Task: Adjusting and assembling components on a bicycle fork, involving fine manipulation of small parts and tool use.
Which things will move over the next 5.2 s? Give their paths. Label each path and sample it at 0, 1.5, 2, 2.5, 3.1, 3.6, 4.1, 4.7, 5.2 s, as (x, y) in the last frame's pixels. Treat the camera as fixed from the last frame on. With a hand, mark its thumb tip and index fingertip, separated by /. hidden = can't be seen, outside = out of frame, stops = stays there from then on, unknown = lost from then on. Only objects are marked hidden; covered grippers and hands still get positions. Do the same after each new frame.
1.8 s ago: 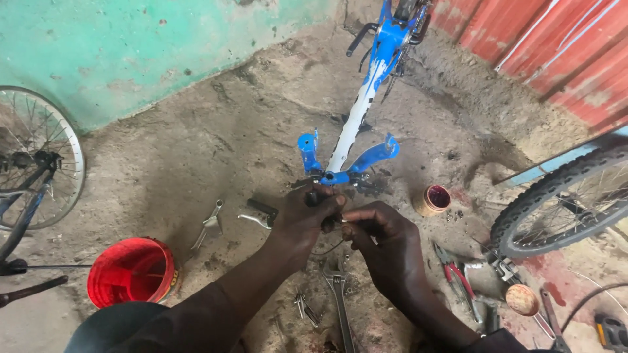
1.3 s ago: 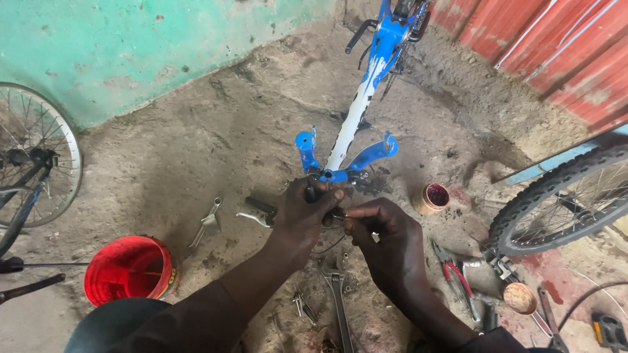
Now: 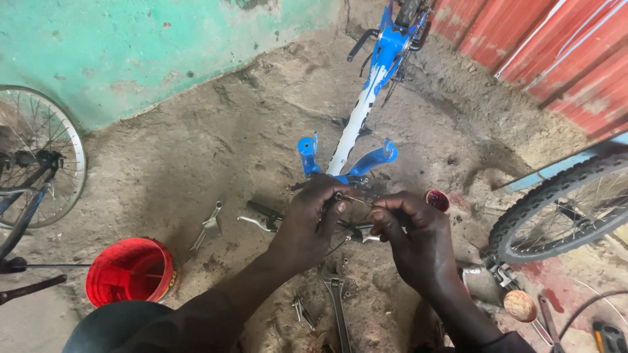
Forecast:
small black brake part: (335, 199) (337, 203) (328, 195) (311, 219) (322, 219) (315, 214) (324, 208) (329, 210) (324, 206)
thin silver brake cable: (358, 201) (363, 199) (360, 199) (348, 221) (347, 223) (365, 212) (349, 217) (353, 208) (356, 206)
left hand: (344, 203)/(356, 195) (338, 202)/(341, 187) (326, 194)/(314, 180) (322, 225)/(310, 211) (329, 229)/(328, 214) (326, 225)/(326, 211) (330, 213)/(324, 205) (335, 214)/(329, 207) (315, 200)/(307, 195)
right hand: (376, 217)/(374, 213) (380, 214)/(379, 209) (376, 209)/(373, 209) (367, 223)/(368, 224) (360, 231)/(359, 227) (376, 219)/(379, 216) (367, 225)/(367, 218) (375, 219)/(378, 209) (374, 218)/(378, 209)

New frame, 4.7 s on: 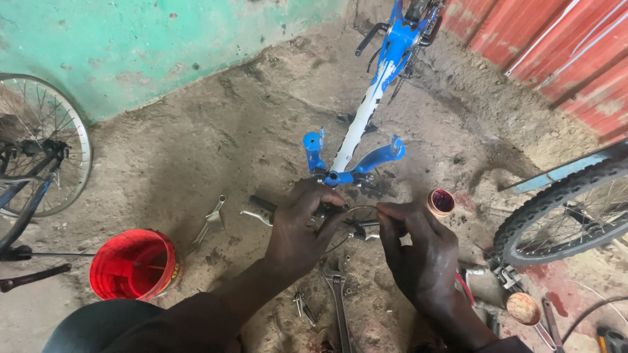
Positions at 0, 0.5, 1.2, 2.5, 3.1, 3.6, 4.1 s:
thin silver brake cable: (363, 207) (365, 205) (360, 209) (356, 210) (358, 220) (353, 226) (348, 232)
left hand: (345, 213)/(339, 205) (324, 198)/(317, 193) (326, 197)/(327, 198) (338, 210)/(344, 219) (352, 219)/(350, 214) (343, 213)/(344, 203) (335, 203)/(352, 214)
right hand: (384, 219)/(388, 209) (383, 217)/(388, 209) (375, 223)/(381, 214) (368, 222)/(366, 216) (365, 227)/(358, 231) (357, 239)/(349, 233) (363, 228)/(358, 232)

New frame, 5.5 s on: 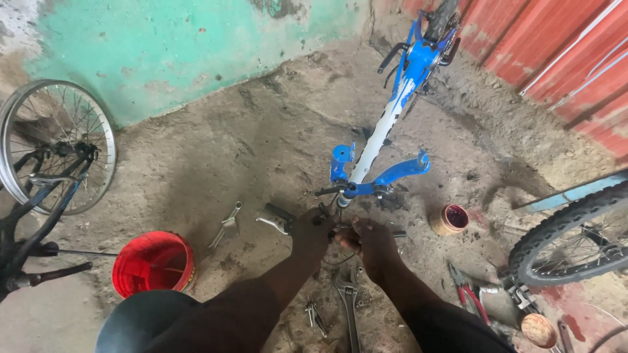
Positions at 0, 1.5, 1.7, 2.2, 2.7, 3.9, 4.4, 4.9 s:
left hand: (333, 216)/(329, 216) (330, 228)/(332, 229) (330, 228)/(327, 229) (336, 212)/(334, 212) (325, 227)/(326, 233) (324, 225)/(316, 208) (321, 223)/(317, 214) (327, 227)/(321, 223)
right hand: (356, 217)/(350, 223) (347, 238)/(345, 231) (352, 236)/(349, 233) (347, 219)/(345, 217) (337, 234)/(336, 236) (343, 228)/(341, 231) (346, 231)/(343, 236) (348, 231)/(342, 235)

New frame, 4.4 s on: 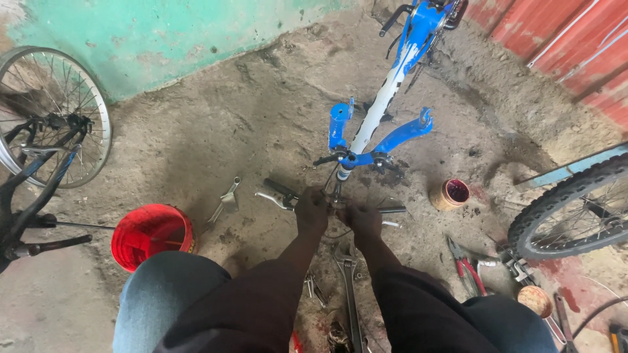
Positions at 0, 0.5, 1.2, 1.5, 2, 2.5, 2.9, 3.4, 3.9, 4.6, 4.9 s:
small black brake part: hidden hidden hidden hidden hidden (325, 184) (338, 164) (339, 155) (344, 153) (350, 165) (352, 166)
thin silver brake cable: hidden hidden hidden hidden hidden (356, 175) (365, 167) (371, 160) (368, 154) (373, 162) (368, 166)
left hand: (322, 196)/(319, 188) (329, 200)/(323, 197) (326, 200)/(327, 195) (328, 200)/(327, 195) (326, 193)/(328, 195) (326, 166)/(329, 168) (354, 170)/(362, 162) (364, 169)/(367, 153) (359, 161)/(363, 149) (368, 166)/(365, 168) (366, 169)/(366, 170)
right hand: (348, 206)/(344, 210) (350, 205)/(344, 209) (348, 204)/(344, 204) (347, 203)/(346, 201) (349, 197)/(348, 197) (378, 164)/(374, 161) (377, 162)/(373, 161) (381, 179)/(382, 164) (389, 165)/(381, 150) (385, 160)/(379, 153) (378, 164)/(375, 158)

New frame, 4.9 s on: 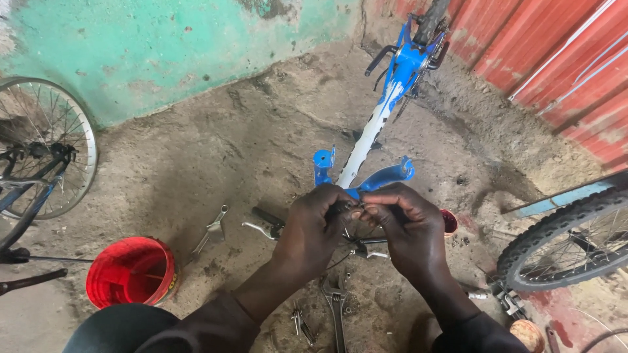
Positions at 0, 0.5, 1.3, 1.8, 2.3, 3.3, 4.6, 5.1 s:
small black brake part: (342, 206) (334, 201) (334, 198) (338, 211) (320, 191) (321, 193) stops
thin silver brake cable: (358, 205) (360, 205) (358, 200) (350, 212) (350, 194) (340, 204) (332, 211) (334, 211)
left hand: (356, 209)/(356, 210) (348, 209)/(351, 213) (348, 206)/(352, 210) (349, 213)/(349, 209) (304, 170)/(334, 185) (318, 173)/(325, 180) (317, 176)/(325, 194) (321, 181)/(325, 194)
right hand: (368, 203)/(364, 197) (364, 207)/(360, 196) (369, 202)/(363, 192) (356, 211)/(351, 210) (368, 202)/(357, 199) (356, 217)/(349, 212) (342, 228)/(350, 252) (342, 228)/(347, 249)

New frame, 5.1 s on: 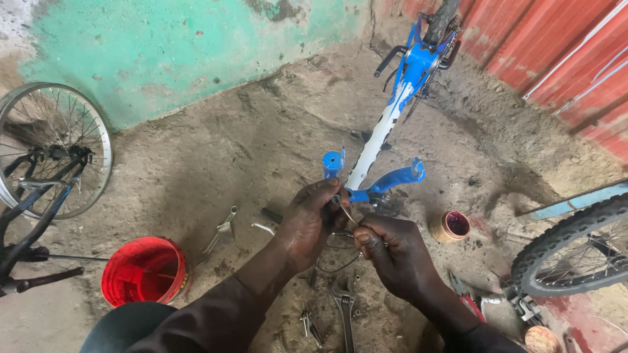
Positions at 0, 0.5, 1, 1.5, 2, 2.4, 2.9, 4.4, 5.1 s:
left hand: (336, 185)/(340, 198) (343, 187)/(351, 209) (341, 184)/(352, 205) (355, 192)/(352, 218) (325, 181)/(337, 209) (327, 179)/(336, 210) (333, 181)/(333, 205) (338, 188)/(358, 199) (321, 176)/(339, 193)
right hand: (356, 233)/(361, 253) (357, 229)/(363, 250) (358, 226)/(351, 243) (354, 226)/(357, 233) (374, 224)/(356, 224) (366, 218)/(358, 209) (358, 226)/(354, 217) (366, 217)/(356, 212) (355, 228)/(349, 235)

